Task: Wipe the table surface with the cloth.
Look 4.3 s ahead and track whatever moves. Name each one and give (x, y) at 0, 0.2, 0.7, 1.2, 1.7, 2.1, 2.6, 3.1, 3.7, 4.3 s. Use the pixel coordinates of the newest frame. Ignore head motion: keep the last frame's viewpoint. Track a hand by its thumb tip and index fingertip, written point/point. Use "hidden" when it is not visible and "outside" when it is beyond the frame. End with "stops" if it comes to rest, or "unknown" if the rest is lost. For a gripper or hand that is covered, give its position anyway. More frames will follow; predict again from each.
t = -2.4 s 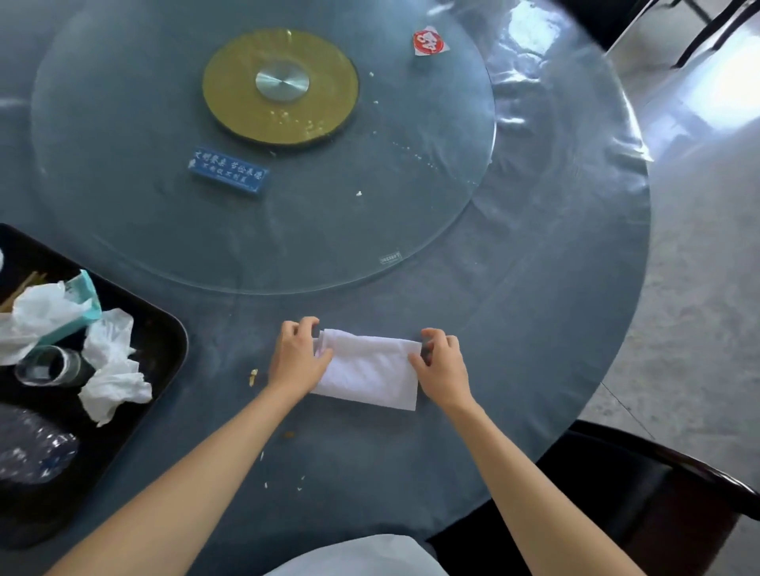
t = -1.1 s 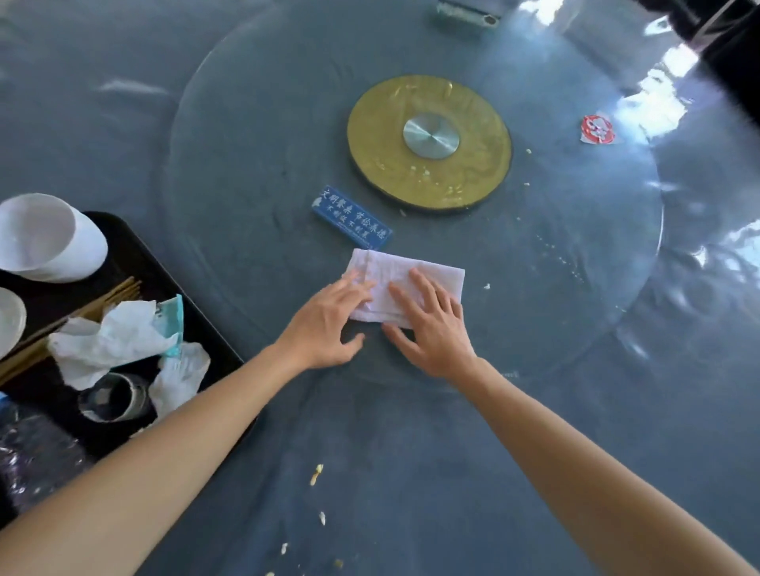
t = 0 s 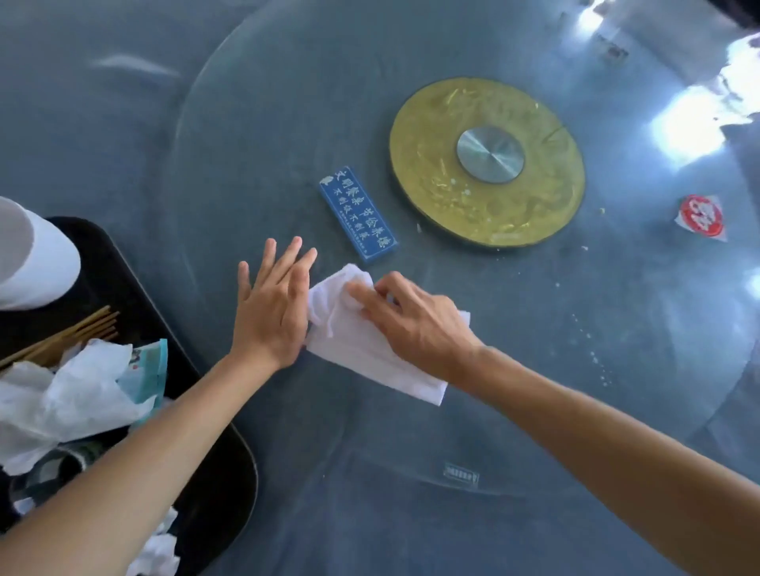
white cloth: (380, 336) (449, 167) (422, 213) (421, 208) (331, 385) (460, 214) (391, 398) (513, 205) (435, 385) (510, 257)
left hand: (295, 265)/(310, 243) (318, 254)/(315, 224) (303, 238)/(306, 206) (298, 230)/(304, 198) (285, 206)/(296, 176) (329, 252)/(334, 216) (327, 258)/(333, 223) (407, 316)/(412, 279) (361, 271)/(367, 237) (394, 303)/(394, 265)
right hand: (374, 307)/(360, 285) (461, 141)/(442, 119) (410, 204)/(402, 181) (417, 185)/(422, 180) (352, 393)/(302, 354) (464, 180)/(457, 170) (410, 421)/(369, 373) (509, 176)/(506, 185) (446, 389)/(420, 354) (524, 222)/(511, 210)

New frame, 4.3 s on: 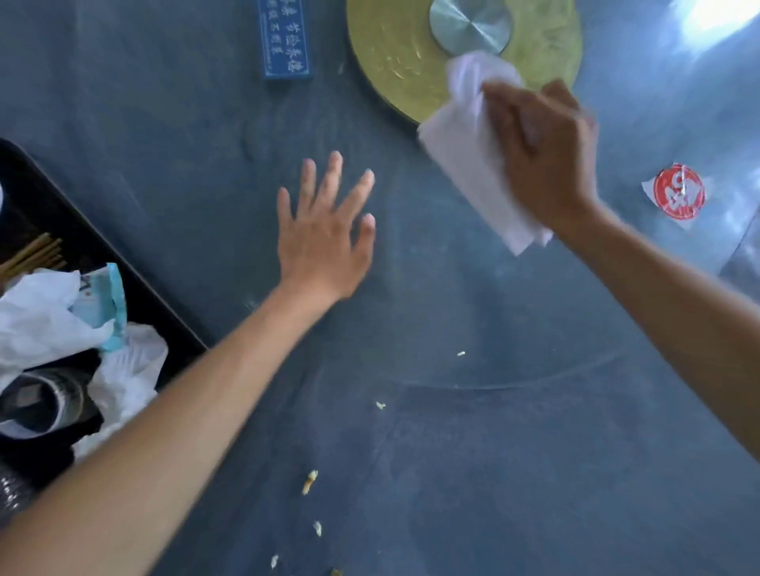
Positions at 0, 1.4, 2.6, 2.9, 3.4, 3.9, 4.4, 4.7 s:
white cloth: (487, 152) (523, 91) (347, 413) (431, 179) (412, 244) (376, 237) (345, 339) (491, 146)
round glass turntable with gold center: (470, 24) (465, 13) (452, 18) (464, 19) (476, 15) (478, 19) (472, 20) (473, 15)
left hand: (361, 217)/(360, 174) (339, 215)/(348, 176) (188, 164)/(207, 129) (308, 201)/(313, 164) (346, 229)/(337, 183) (318, 209)/(317, 162) (282, 174)/(291, 130) (255, 134)/(269, 94)
right hand: (503, 105)/(489, 92) (523, 47)/(522, 52) (376, 405)/(318, 399) (434, 142)/(419, 126) (416, 244)/(411, 237) (374, 251)/(372, 229) (348, 327)/(326, 323) (488, 104)/(478, 94)

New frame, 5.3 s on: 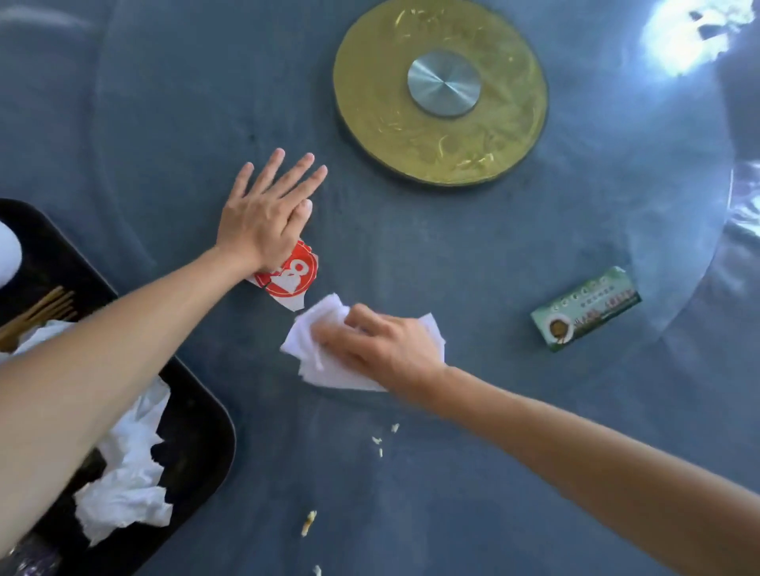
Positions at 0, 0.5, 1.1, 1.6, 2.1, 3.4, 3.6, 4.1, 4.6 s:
white cloth: (350, 348) (458, 162) (319, 345) (431, 136) (384, 250) (374, 399) (433, 320) (405, 329) (429, 421)
round glass turntable with gold center: (443, 83) (442, 79) (441, 82) (441, 77) (441, 80) (448, 84) (448, 85) (451, 93) (442, 103)
left hand: (302, 204)/(318, 173) (312, 240)/(318, 206) (250, 175)/(268, 147) (296, 210)/(301, 174) (269, 185)/(269, 151) (307, 193)/(299, 155) (290, 171)/(288, 135) (318, 227)/(312, 189) (337, 397)/(351, 350)
right hand: (348, 335)/(332, 333) (455, 128)/(452, 133) (315, 353)/(299, 340) (426, 114)/(427, 123) (384, 216)/(374, 216) (388, 417)/(357, 391) (432, 311)/(429, 318) (414, 337)/(395, 312) (450, 396)/(432, 369)

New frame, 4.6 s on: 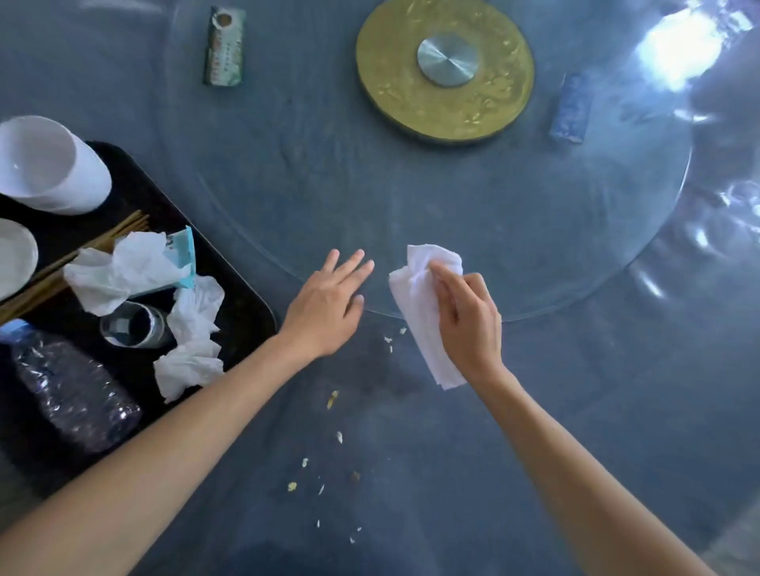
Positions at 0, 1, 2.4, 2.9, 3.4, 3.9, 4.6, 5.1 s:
white cloth: (429, 311) (425, 345) (350, 385) (365, 381) (345, 351) (328, 461) (335, 415) (341, 441)
left hand: (356, 295)/(367, 262) (363, 394)/(385, 361) (303, 400)/(314, 383) (355, 382)/(354, 372) (319, 342)/(342, 343) (298, 453)/(321, 457) (290, 404)/(306, 392) (287, 444)/(290, 427)
right hand: (445, 291)/(432, 270) (391, 372)/(400, 342) (387, 417)/(341, 397) (403, 390)/(382, 364) (373, 352)/(352, 340) (354, 478)/(339, 452) (385, 439)/(363, 407) (402, 456)/(406, 427)

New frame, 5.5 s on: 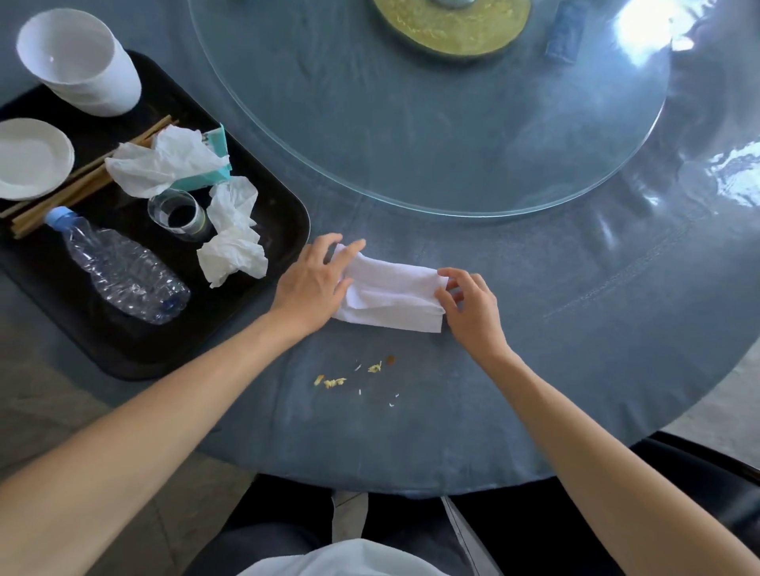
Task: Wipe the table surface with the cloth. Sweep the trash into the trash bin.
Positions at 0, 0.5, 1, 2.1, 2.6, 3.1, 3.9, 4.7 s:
white cloth: (389, 293) (387, 287) (387, 287) (387, 287) (387, 287) (387, 287) (368, 289) (326, 365)
black trash bin with metal rim: hidden (281, 530) (281, 530) (282, 514) outside outside (299, 511) (287, 539)
left hand: (344, 283)/(355, 243) (351, 379)/(345, 320) outside/(203, 562) (289, 547)/(260, 541) outside outside (288, 566)/(231, 550) outside/(215, 564)
right hand: (443, 290)/(439, 274) (460, 364)/(461, 310) outside/(291, 545) (323, 487)/(305, 468) (328, 570)/(299, 540) outside/(290, 573) (375, 304)/(358, 280) (353, 385)/(321, 359)

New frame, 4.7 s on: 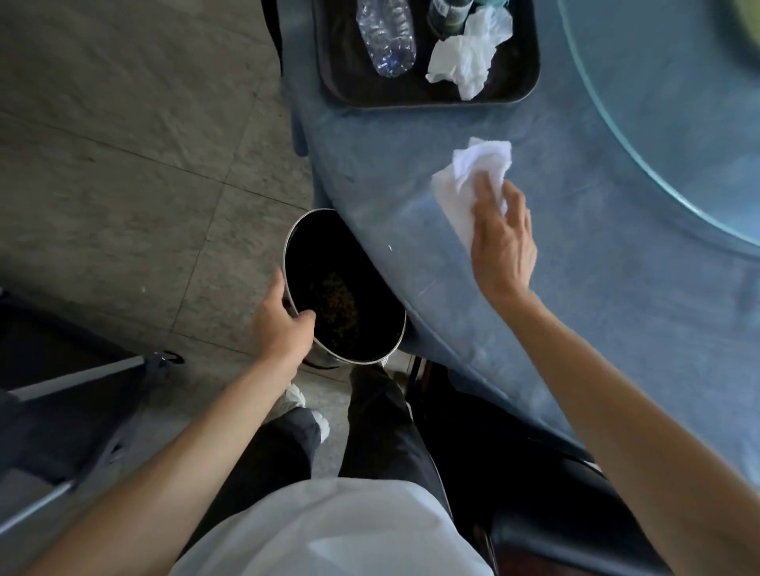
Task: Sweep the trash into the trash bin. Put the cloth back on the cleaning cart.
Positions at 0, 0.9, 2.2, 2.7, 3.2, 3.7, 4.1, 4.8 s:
white cloth: (473, 190) (415, 209) (328, 308) (319, 320) (312, 327) (253, 320) (111, 307) outside
black trash bin with metal rim: (343, 287) (325, 301) (282, 321) (293, 319) (288, 333) (255, 349) stops
left hand: (308, 317)/(283, 264) (288, 331)/(259, 281) (258, 347)/(249, 319) (274, 344)/(265, 320) (274, 353)/(268, 338) (224, 311)/(243, 315) (90, 308)/(114, 293) outside
right hand: (482, 219)/(483, 173) (426, 243)/(422, 194) (327, 309)/(327, 294) (316, 320)/(316, 309) (309, 330)/(308, 317) (247, 326)/(243, 308) (102, 328)/(92, 284) outside

